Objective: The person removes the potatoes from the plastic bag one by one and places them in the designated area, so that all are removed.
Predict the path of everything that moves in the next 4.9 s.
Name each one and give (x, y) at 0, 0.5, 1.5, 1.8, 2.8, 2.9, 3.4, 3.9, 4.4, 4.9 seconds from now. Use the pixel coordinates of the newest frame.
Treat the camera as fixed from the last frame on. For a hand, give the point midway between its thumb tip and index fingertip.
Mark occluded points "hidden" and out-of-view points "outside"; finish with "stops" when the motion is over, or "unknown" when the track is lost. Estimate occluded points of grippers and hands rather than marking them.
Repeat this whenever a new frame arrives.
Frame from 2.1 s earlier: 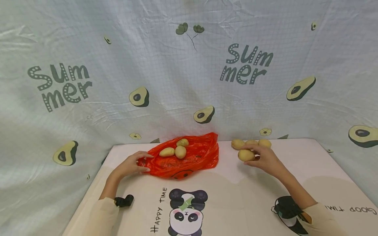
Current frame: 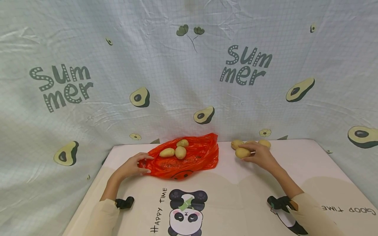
right hand: (239, 153) (237, 154) (236, 152) (237, 152) (214, 148) (212, 148) (199, 147) (185, 142) (178, 138) (178, 140)

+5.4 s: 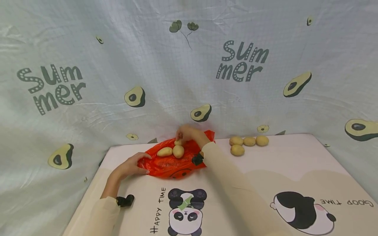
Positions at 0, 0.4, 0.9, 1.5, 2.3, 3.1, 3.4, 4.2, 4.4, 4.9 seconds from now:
yellow potato with dark spots: (180, 142) (180, 142) (179, 141) (179, 137) (181, 137) (187, 141) (190, 142) (199, 142) (203, 143) (211, 144)
right hand: (176, 142) (176, 142) (175, 141) (175, 140) (176, 141) (182, 146) (184, 146) (194, 146) (197, 146) (204, 147)

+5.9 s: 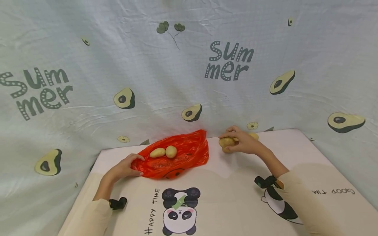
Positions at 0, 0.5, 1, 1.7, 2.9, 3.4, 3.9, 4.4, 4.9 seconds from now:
yellow potato with dark spots: (227, 142) (236, 144) (242, 144) (245, 145) (245, 145) (243, 146) stops
right hand: (220, 145) (230, 145) (237, 146) stops

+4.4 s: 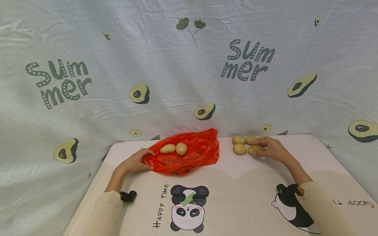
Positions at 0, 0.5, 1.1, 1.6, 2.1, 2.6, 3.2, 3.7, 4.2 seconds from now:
right hand: (250, 149) (251, 149) (252, 148) (251, 149) (244, 147) (233, 153) (223, 152) (214, 152) (205, 150)

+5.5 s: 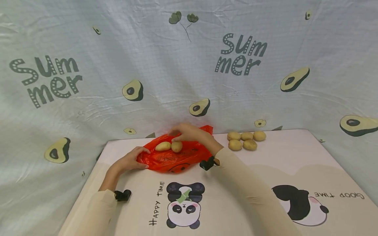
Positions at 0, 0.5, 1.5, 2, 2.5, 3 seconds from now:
oblong pale yellow potato: (163, 146) (163, 146) (164, 146) (165, 143) (170, 141) (176, 141)
right hand: (168, 139) (160, 144) (161, 148) (163, 143) (166, 142) (171, 144)

